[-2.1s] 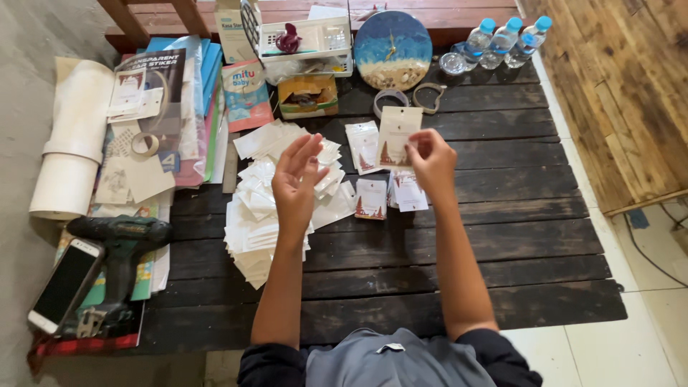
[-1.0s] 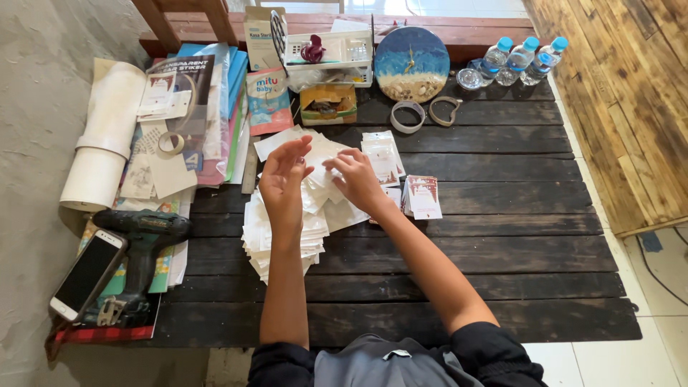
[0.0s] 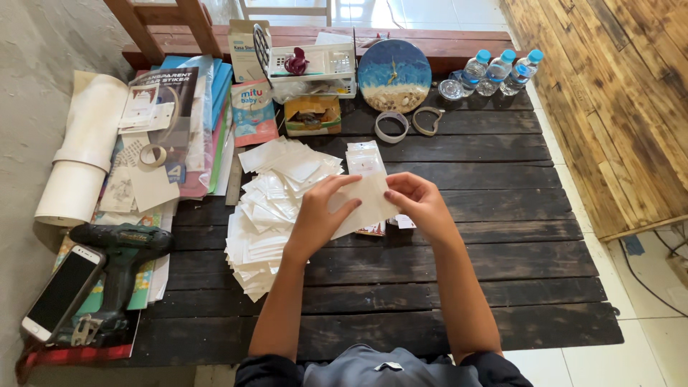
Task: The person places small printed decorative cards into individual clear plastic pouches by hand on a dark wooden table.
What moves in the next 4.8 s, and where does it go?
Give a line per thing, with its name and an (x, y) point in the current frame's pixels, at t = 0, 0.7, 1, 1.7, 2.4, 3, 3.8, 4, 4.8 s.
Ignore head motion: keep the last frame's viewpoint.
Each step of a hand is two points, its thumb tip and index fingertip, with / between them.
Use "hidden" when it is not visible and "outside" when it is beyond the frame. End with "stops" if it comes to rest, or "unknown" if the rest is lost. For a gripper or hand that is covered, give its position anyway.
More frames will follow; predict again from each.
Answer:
clear plastic pouch: (360, 204) (370, 204) (366, 210) (375, 207) (370, 206) (359, 200) stops
small card with red temple print: hidden hidden hidden hidden hidden (408, 206) (443, 181) (428, 184) (392, 215)
left hand: (359, 202)/(361, 176) (387, 222)/(388, 188) (386, 229)/(375, 204) (393, 229)/(393, 181) (390, 224)/(383, 181) (373, 216)/(364, 180) (374, 219)/(363, 179) (374, 223)/(366, 180) (372, 228)/(368, 180)
right hand: (385, 192)/(385, 181) (378, 202)/(382, 183) (377, 207)/(380, 190) (376, 203)/(375, 190) (378, 202)/(377, 190) (406, 209)/(424, 186) (434, 188)/(436, 173) (426, 185)/(426, 157) (396, 215)/(397, 198)

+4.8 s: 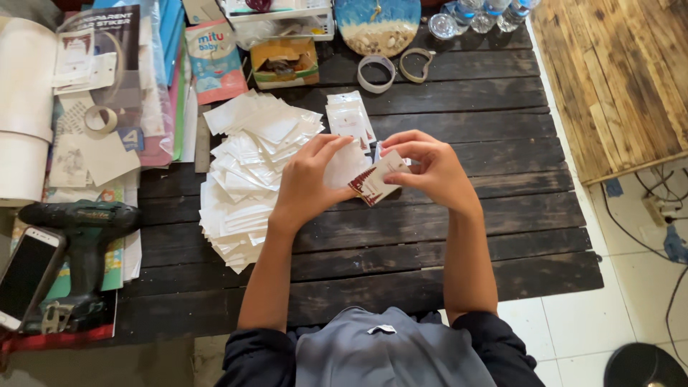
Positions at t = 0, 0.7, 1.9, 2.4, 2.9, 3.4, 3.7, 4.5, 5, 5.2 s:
clear plastic pouch: (343, 166) (347, 167) (352, 174) (355, 176) (356, 175) (374, 174) (369, 173) (368, 165) stops
small card with red temple print: (380, 177) (391, 154) (390, 164) (386, 167) (381, 167) (370, 171) (363, 170) (359, 164) (362, 171) (362, 171)
left hand: (358, 192)/(351, 140) (364, 193)/(353, 139) (366, 197)/(360, 145) (370, 196)/(365, 149) (373, 197)/(367, 147) (374, 195)/(376, 145) (376, 195)/(374, 142) (385, 192)/(368, 136) (354, 148)/(340, 122) (353, 145)/(348, 136)
right hand: (383, 178)/(384, 158) (395, 150)/(394, 124) (395, 174)/(392, 152) (387, 175)/(387, 148) (382, 188)/(381, 148) (357, 199)/(371, 122) (379, 168)/(369, 134) (374, 162)/(365, 141) (375, 146)/(371, 144) (367, 146)/(364, 146)

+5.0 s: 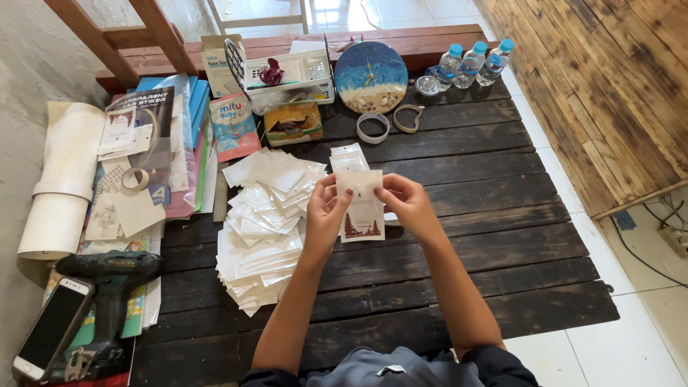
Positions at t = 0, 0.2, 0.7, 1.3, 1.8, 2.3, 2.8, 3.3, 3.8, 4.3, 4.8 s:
clear plastic pouch: (360, 204) (360, 204) (362, 209) (364, 210) (356, 205) (359, 150) (346, 172) stops
small card with red temple print: (361, 212) (362, 212) (363, 216) (365, 217) (356, 213) (360, 157) (347, 178) stops
clear plastic pouch: hidden hidden hidden hidden hidden hidden hidden (300, 195) (336, 196) (351, 210) (351, 215)
left hand: (353, 193)/(340, 171) (353, 190)/(348, 183) (353, 186)/(350, 181) (338, 189)/(343, 184) (331, 190)/(334, 182) (276, 183)/(272, 165) (257, 188)/(254, 170) (260, 188)/(262, 171) (307, 195)/(304, 175) (366, 228)/(365, 187) (372, 232)/(365, 206)
right hand: (372, 189)/(368, 188) (365, 190)/(363, 190) (362, 185)/(358, 184) (378, 180)/(368, 179) (375, 183)/(365, 181) (370, 159)/(372, 148) (356, 180)/(357, 164) (311, 197)/(300, 190) (360, 189)/(363, 176) (363, 206)/(361, 191) (364, 211)/(360, 191)

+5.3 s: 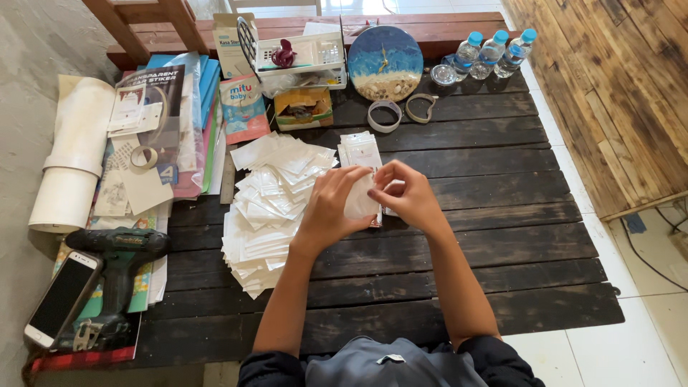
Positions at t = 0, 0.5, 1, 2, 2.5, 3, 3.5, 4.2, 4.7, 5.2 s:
small card with red temple print: hidden hidden hidden (410, 188) (406, 178) (391, 187) (389, 190) (388, 192) (383, 194) (381, 199)
left hand: (373, 218)/(372, 174) (381, 215)/(366, 169) (380, 214)/(366, 169) (366, 213)/(355, 169) (369, 212)/(359, 170) (369, 213)/(360, 169) (363, 214)/(354, 169) (368, 221)/(365, 180) stops
right hand: (372, 196)/(373, 182) (375, 193)/(366, 192) (380, 190)/(370, 185) (416, 195)/(424, 176) (412, 172)/(407, 151) (382, 201)/(381, 162) (387, 204)/(381, 176) (386, 206)/(380, 185) (384, 212)/(380, 179) (382, 214)/(380, 182)

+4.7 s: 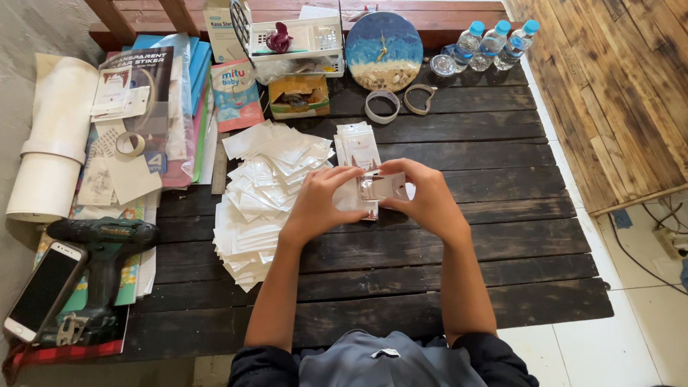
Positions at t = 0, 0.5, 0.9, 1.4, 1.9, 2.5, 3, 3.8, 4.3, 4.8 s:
clear plastic pouch: (347, 193) (349, 193) (348, 189) (362, 191) (369, 202) (356, 172) (369, 195) stops
small card with red temple print: (382, 186) (380, 190) (370, 183) (362, 192) (366, 203) (352, 177) (369, 203) stops
left hand: (365, 219)/(365, 173) (366, 218)/(365, 175) (362, 215)/(358, 165) (375, 216)/(370, 165) (382, 226)/(383, 178) (381, 196)/(347, 145) (363, 173)/(356, 160) (351, 168)/(355, 166) (340, 171)/(349, 164) (342, 170)/(348, 162)
right hand: (381, 204)/(378, 170) (380, 206)/(379, 173) (370, 216)/(377, 149) (379, 192)/(383, 160) (374, 202)/(371, 165) (380, 177)/(373, 167) (378, 174)/(378, 173) (379, 166)/(371, 166) (387, 163)/(373, 165) (384, 161)/(379, 171)

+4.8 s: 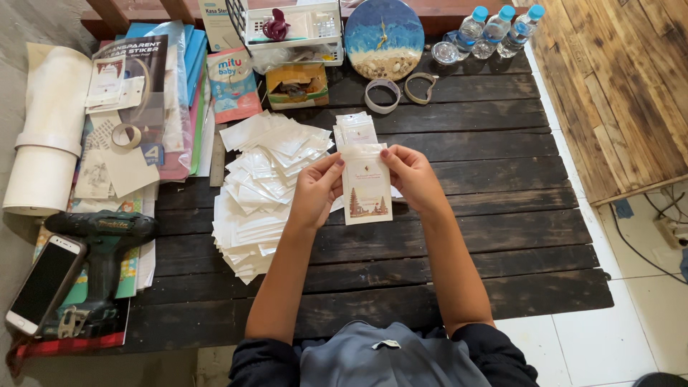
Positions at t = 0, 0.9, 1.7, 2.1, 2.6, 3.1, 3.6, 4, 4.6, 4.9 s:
clear plastic pouch: (367, 184) (368, 168) (346, 165) (363, 111) (360, 139) (355, 137) stops
small card with red temple print: (368, 191) (365, 174) (344, 166) (358, 113) (359, 144) stops
clear plastic pouch: hidden hidden hidden hidden hidden (306, 143) (327, 151) (354, 157) (355, 173) (358, 172)
left hand: (340, 161)/(346, 152) (351, 170)/(343, 148) (334, 168)/(318, 134) (298, 153)/(277, 128) (294, 153)/(277, 130) (294, 153)/(278, 132) (305, 154)/(298, 135) (319, 158)/(319, 142) (347, 172)/(348, 157) (376, 195)/(357, 144)
right hand: (383, 151)/(378, 161) (371, 167)/(377, 162) (383, 154)/(391, 131) (390, 119)/(390, 108) (380, 124)/(375, 119) (321, 159)/(295, 138) (342, 153)/(335, 148) (384, 152)/(387, 133) (375, 170)/(374, 153) (371, 174)/(372, 156)

